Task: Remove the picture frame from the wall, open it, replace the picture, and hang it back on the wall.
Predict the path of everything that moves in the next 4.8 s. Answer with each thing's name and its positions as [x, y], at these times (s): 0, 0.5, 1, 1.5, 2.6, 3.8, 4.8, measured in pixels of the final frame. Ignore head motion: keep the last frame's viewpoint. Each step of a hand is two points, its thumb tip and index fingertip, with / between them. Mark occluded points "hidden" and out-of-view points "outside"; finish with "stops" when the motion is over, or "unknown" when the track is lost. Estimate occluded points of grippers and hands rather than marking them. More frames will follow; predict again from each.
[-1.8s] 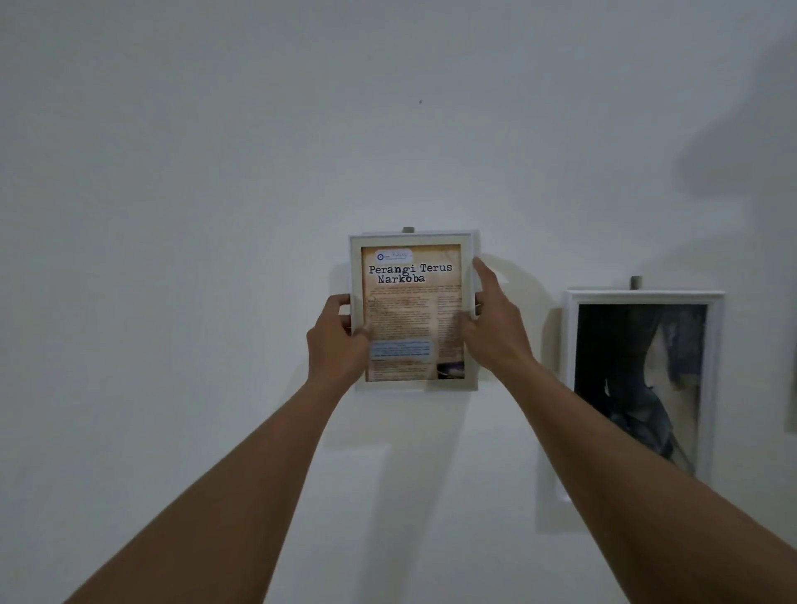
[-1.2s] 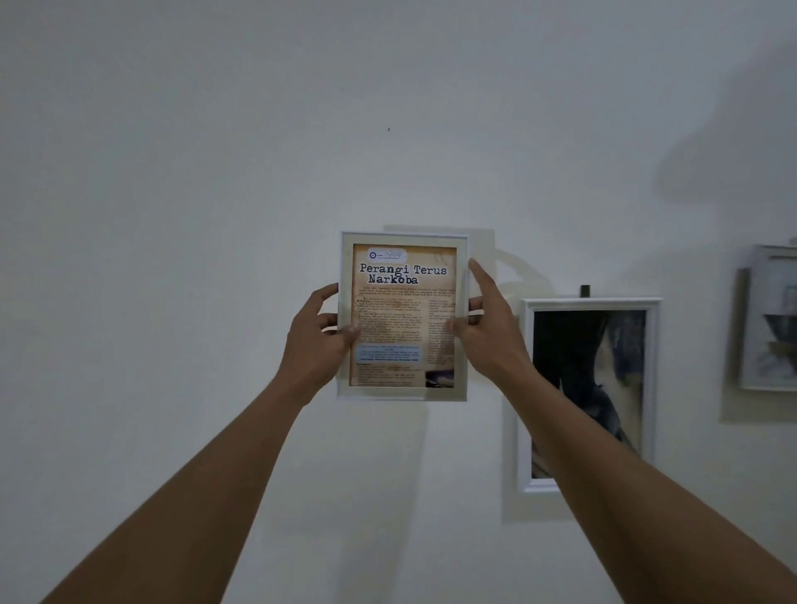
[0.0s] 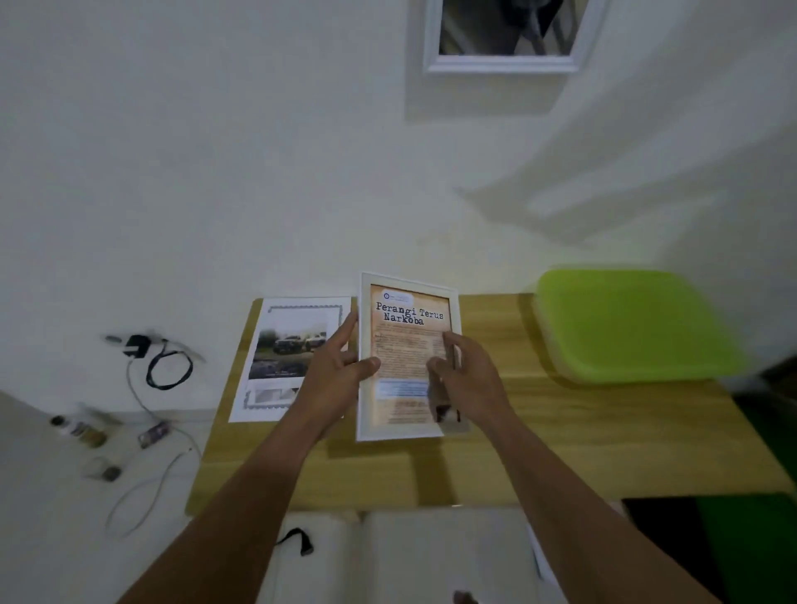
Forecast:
small grey-white picture frame: [410, 359] [422, 356] [435, 367] [440, 406] [451, 410] stops
brown frame backing board: hidden hidden [435, 369] [441, 405] [452, 409] stops
left hand: [376, 363]/[360, 305] [404, 364]/[392, 311] [413, 383]/[419, 340] [399, 416]/[391, 382] [419, 417]/[403, 385] [425, 453]/[403, 383] [426, 452]/[405, 382]
right hand: [436, 360]/[435, 340] [413, 322]/[426, 299] [454, 339]/[459, 295] [470, 387]/[482, 353] [486, 398]/[485, 387] [415, 411]/[430, 387] [411, 398]/[429, 380]

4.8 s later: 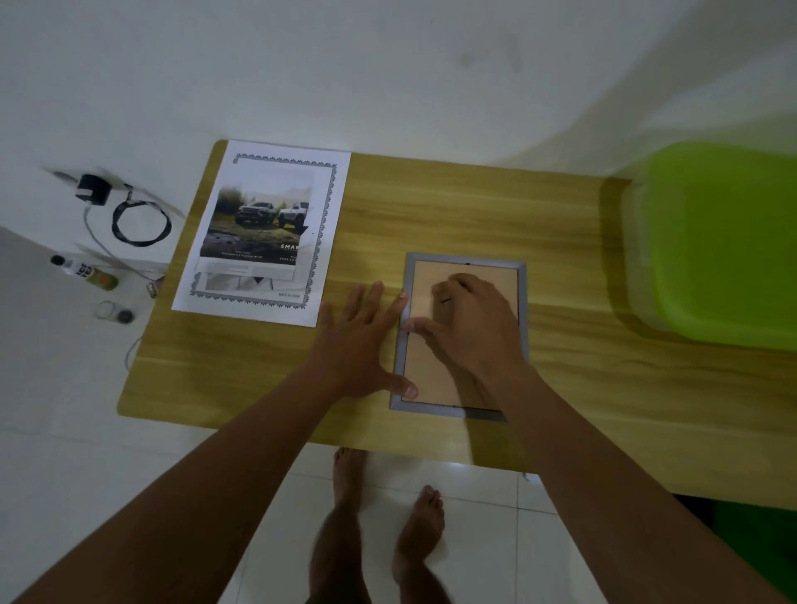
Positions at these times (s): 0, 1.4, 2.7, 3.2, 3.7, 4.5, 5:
brown frame backing board: [461, 334] [461, 334] [461, 334] [461, 334] [461, 334] [463, 331] [466, 315]
left hand: [416, 389]/[404, 291] [415, 376]/[408, 283] [414, 377]/[408, 283] [416, 375]/[407, 283] [415, 376]/[407, 283] [398, 380]/[402, 280] [394, 376]/[401, 278]
right hand: [407, 318]/[440, 293] [473, 257]/[474, 257] [525, 341]/[522, 320] [510, 349]/[515, 326] [464, 413]/[455, 404] [466, 339]/[487, 329] [470, 324]/[493, 310]

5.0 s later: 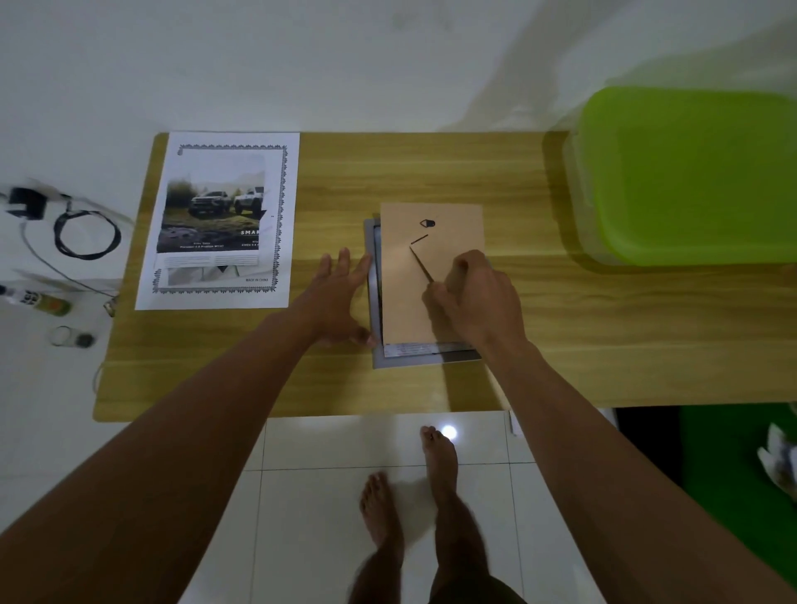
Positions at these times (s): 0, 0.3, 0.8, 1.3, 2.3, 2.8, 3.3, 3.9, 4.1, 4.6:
brown frame backing board: [432, 273] [443, 251] [494, 219] [505, 221] [522, 230] stops
orange 'Perangi Terus Narkoba' flyer: [417, 349] [417, 349] [417, 349] [417, 349] [417, 349] [413, 281] [415, 270] [440, 258] [448, 261] [552, 350]
left hand: [372, 343]/[365, 248] [371, 340]/[362, 245] [369, 335]/[351, 247] [367, 337]/[355, 247] [367, 338]/[358, 247] [383, 338]/[358, 249] [387, 275]/[378, 249] [404, 266]/[428, 236] [409, 265]/[391, 224] [512, 340]/[492, 291]
right hand: [437, 280]/[457, 265] [450, 257]/[471, 240] [504, 219]/[519, 215] [510, 227]/[517, 228] [468, 253]/[493, 222] [421, 309]/[442, 246] [425, 297]/[439, 244] [451, 241]/[436, 221] [499, 257]/[493, 205] [612, 345]/[616, 289]

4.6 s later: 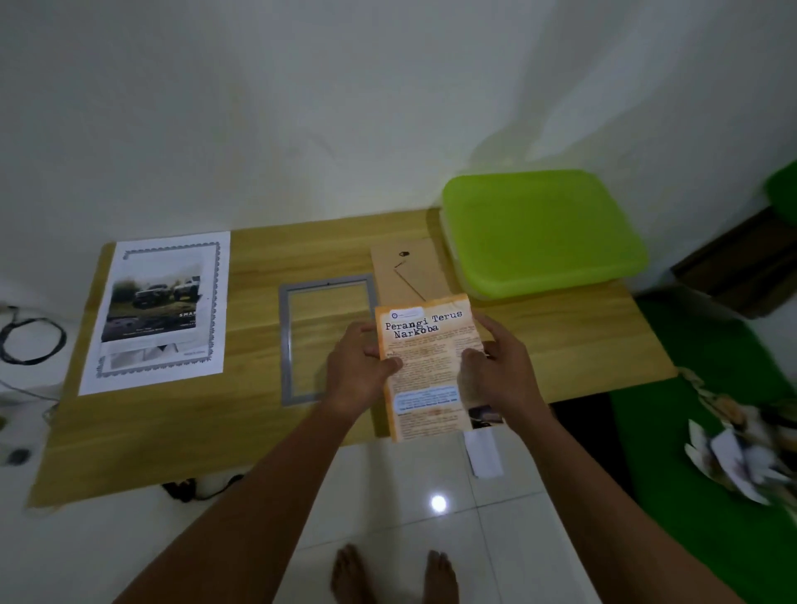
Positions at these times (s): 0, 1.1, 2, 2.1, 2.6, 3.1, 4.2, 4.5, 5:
orange 'Perangi Terus Narkoba' flyer: [433, 367] [465, 381] [481, 377] stops
pickup truck picture with white printed back: [152, 303] [152, 303] [152, 303] [152, 303] [152, 303] [149, 304] [175, 273] [214, 272] [315, 335]
left hand: [400, 364]/[381, 329] [445, 376]/[440, 349] [340, 340]/[322, 318] [291, 338]/[273, 323] [129, 320]/[124, 310] [134, 325]/[116, 306] [144, 287]/[149, 276] [182, 283]/[175, 267] [271, 338]/[270, 311]
right hand: [472, 355]/[468, 314] [491, 381]/[486, 355] [408, 333]/[401, 305] [364, 329]/[356, 299] [186, 319]/[193, 290] [166, 320]/[178, 286] [183, 267]/[175, 248] [240, 267]/[230, 233] [334, 332]/[340, 293]

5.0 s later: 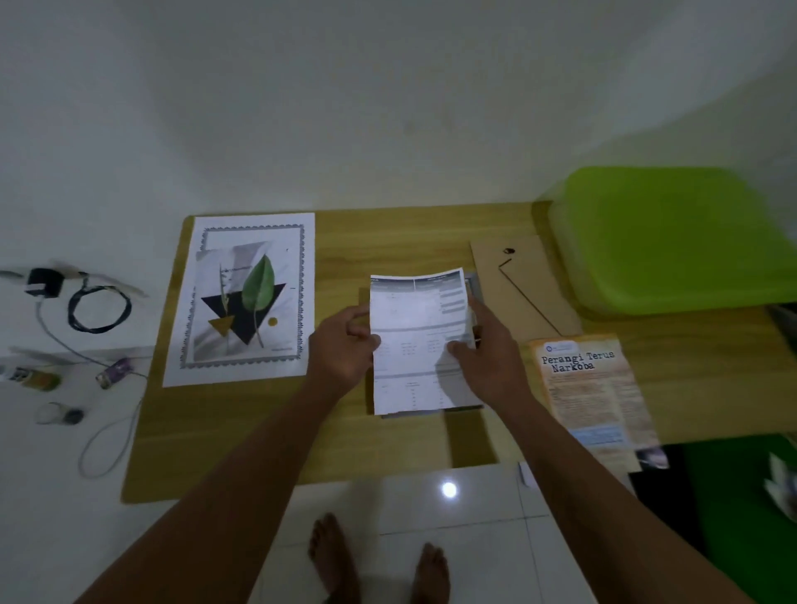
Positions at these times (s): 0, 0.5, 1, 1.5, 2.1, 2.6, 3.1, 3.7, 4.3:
brown frame backing board: [524, 288] [524, 288] [524, 288] [524, 288] [524, 288] [524, 288] [517, 285] [513, 279] [518, 238]
pickup truck picture with white printed back: [422, 341] [440, 357] [436, 358] [435, 344] [434, 334] stops
left hand: [377, 341]/[377, 310] [397, 354]/[400, 335] [420, 369]/[395, 325] [419, 375]/[394, 332] [416, 372]/[398, 329] [396, 358]/[384, 312] [384, 342]/[377, 318] [381, 350]/[377, 309] [382, 348]/[378, 307]
right hand: [451, 342]/[458, 297] [462, 356]/[480, 318] [455, 365]/[467, 328] [448, 370]/[459, 327] [453, 364]/[461, 324] [446, 367]/[455, 324] [514, 299]/[535, 278] [512, 280]/[533, 271] [519, 236]/[545, 225]

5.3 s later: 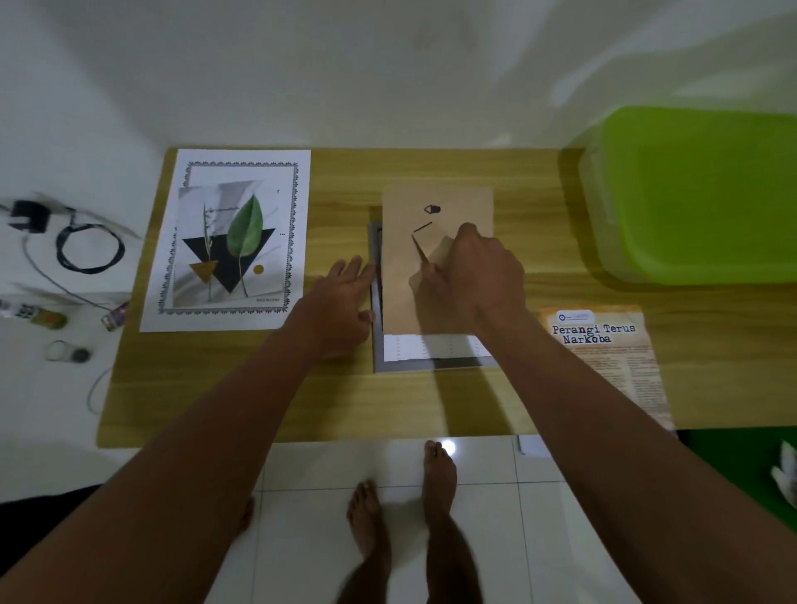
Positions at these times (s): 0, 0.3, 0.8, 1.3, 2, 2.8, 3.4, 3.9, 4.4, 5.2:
brown frame backing board: [438, 259] [440, 275] [436, 293] [436, 295] [437, 293] [441, 289] [442, 289] [438, 293] stops
left hand: [369, 309]/[370, 257] [369, 308]/[370, 259] [370, 309]/[373, 258] [372, 309]/[373, 259] [388, 307]/[374, 258] [389, 312]/[376, 258] [386, 310]/[376, 259] [383, 308]/[376, 258] [396, 317]/[378, 260] [399, 339]/[377, 260]
right hand: [430, 260]/[460, 248] [429, 269]/[461, 258] [428, 291]/[458, 281] [398, 311]/[421, 252] [423, 291]/[449, 267] [427, 284]/[452, 264] [428, 287]/[453, 261] [426, 286]/[455, 267] [438, 287]/[444, 255] [390, 296]/[429, 268]

